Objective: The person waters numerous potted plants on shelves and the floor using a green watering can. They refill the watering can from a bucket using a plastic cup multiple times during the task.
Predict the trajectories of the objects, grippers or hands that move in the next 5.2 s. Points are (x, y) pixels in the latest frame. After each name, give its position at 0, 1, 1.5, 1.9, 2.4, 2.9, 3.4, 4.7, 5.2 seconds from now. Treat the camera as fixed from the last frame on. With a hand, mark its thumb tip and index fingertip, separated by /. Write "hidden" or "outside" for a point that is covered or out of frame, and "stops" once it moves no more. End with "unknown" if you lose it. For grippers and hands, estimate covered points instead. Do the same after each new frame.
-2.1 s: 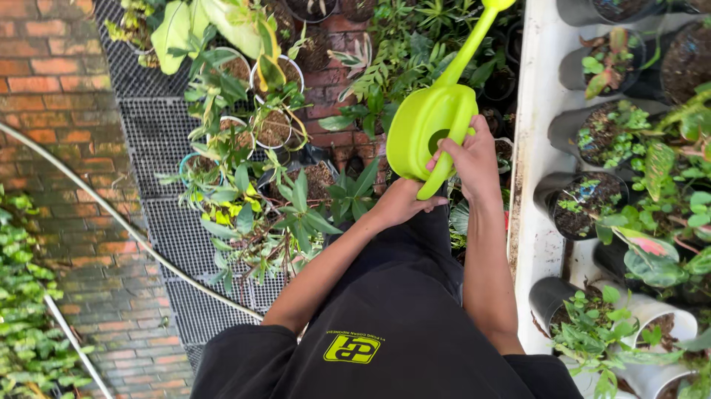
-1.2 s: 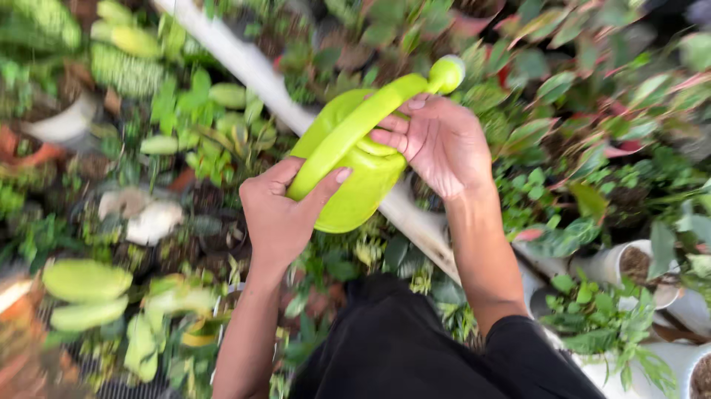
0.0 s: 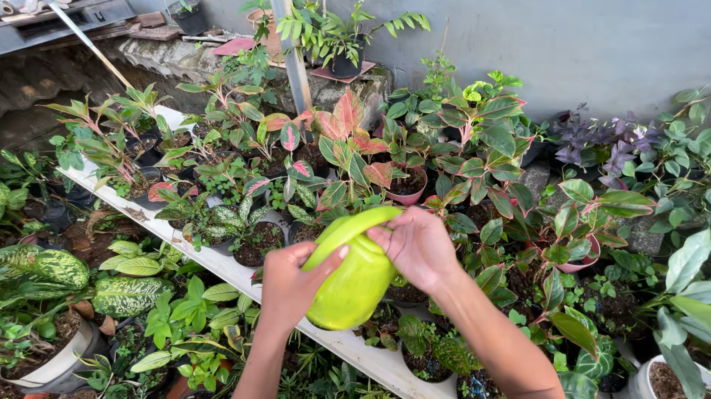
green watering can: (349, 269) (509, 320) (436, 233) (408, 266) (375, 231) (276, 314) (255, 267) (194, 383) (238, 352)
left hand: (342, 254)/(337, 262) (522, 291)/(511, 291) (432, 216)/(420, 221) (395, 238)/(385, 246) (360, 209)/(354, 220) (246, 306)/(246, 313) (224, 258)/(222, 268) outside outside
right hand: (395, 217)/(383, 212) (622, 314)/(605, 309) (488, 209)/(489, 213) (434, 221)/(439, 216) (371, 170)/(375, 179) (277, 246)/(282, 251) (254, 214)/(262, 216) (216, 354)/(208, 354) unknown

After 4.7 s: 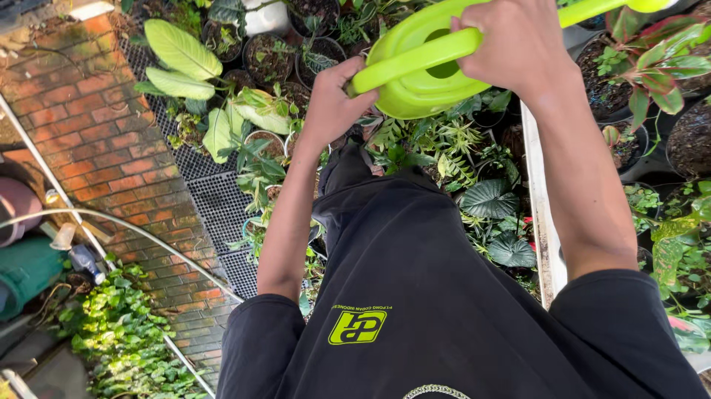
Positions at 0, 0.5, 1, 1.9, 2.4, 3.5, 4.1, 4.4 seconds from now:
green watering can: (431, 61) (523, 88) (624, 58) outside outside hidden hidden hidden
left hand: (377, 94)/(372, 83) (459, 118)/(449, 107) (531, 77)/(527, 65) unknown

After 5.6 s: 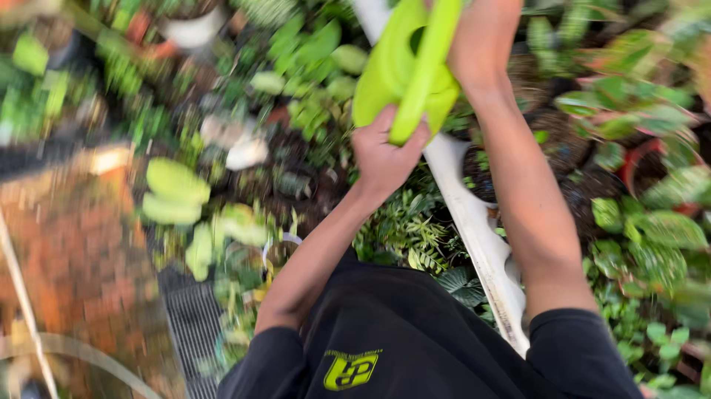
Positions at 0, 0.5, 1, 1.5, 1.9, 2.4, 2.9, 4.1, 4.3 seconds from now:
green watering can: (409, 69) (355, 180) (310, 224) (293, 235) (370, 244) (376, 271) (417, 310) outside outside
left hand: (422, 119)/(417, 120) (378, 216)/(372, 223) (337, 237)/(339, 240) (317, 250)/(319, 250) (375, 270)/(375, 265) (379, 292)/(379, 295) (409, 332)/(407, 327) outside outside
right hand: outside/(453, 1) (373, 146)/(364, 141) (308, 193)/(306, 195) (305, 206)/(303, 209) (403, 228)/(399, 227) (388, 240)/(386, 242) (450, 297)/(448, 295) outside outside

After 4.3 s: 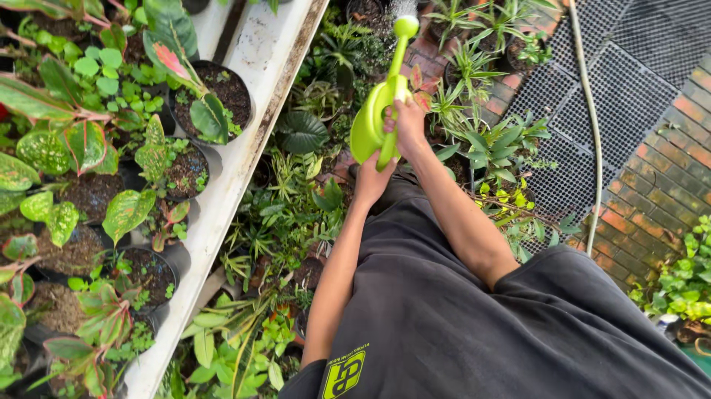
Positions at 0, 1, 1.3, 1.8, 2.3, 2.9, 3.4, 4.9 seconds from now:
green watering can: (380, 124) (557, 135) (585, 131) (604, 146) (593, 98) outside outside outside
left hand: (395, 157)/(390, 149) (516, 184)/(516, 170) (538, 177)/(538, 166) (549, 183)/(552, 174) (575, 143)/(565, 143) outside outside outside
right hand: (393, 93)/(390, 91) (584, 135)/(584, 138) (612, 132)/(613, 136) (627, 151)/(628, 156) (600, 75)/(604, 73) outside outside outside

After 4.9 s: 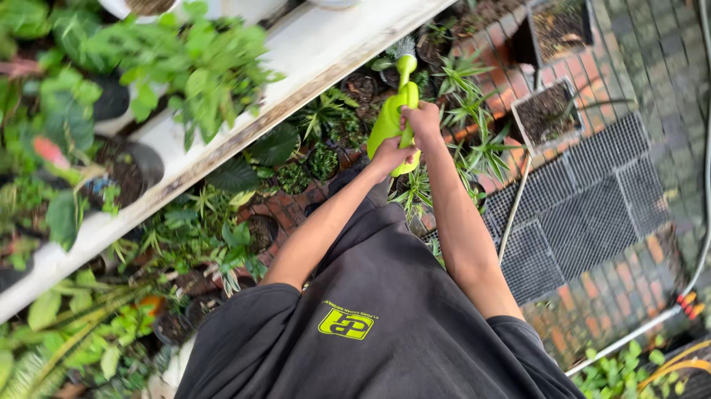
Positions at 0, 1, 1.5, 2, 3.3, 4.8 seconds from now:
green watering can: (396, 131) (495, 177) (596, 219) (620, 290) outside outside
left hand: (416, 147)/(414, 152) (468, 214)/(464, 204) (522, 236)/(522, 228) (551, 280)/(553, 277) outside outside
right hand: (394, 99)/(394, 103) (513, 183)/(509, 186) (588, 231)/(576, 232) (624, 295)/(615, 292) outside outside

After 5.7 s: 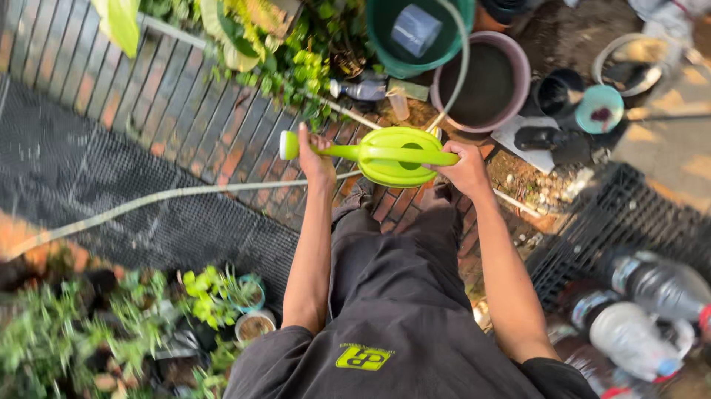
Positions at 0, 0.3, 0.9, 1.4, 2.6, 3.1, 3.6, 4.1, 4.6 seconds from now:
green watering can: (399, 156) (399, 141) (378, 128) (371, 137) stops
translucent plastic cup with handle: (416, 30) (416, 30) hidden hidden hidden hidden hidden (410, 49) (404, 101)
left hand: (300, 128)/(310, 144) (323, 151)/(329, 154) (329, 148)/(335, 146) (322, 132)/(323, 138) (364, 147)/(365, 135) (359, 146)/(363, 139) (353, 138)/(353, 138) (356, 130)/(355, 131) (357, 128)/(361, 126)
right hand: (427, 165)/(441, 164) (422, 143)/(437, 136) (390, 125)/(395, 118) (391, 138)/(391, 129) unknown

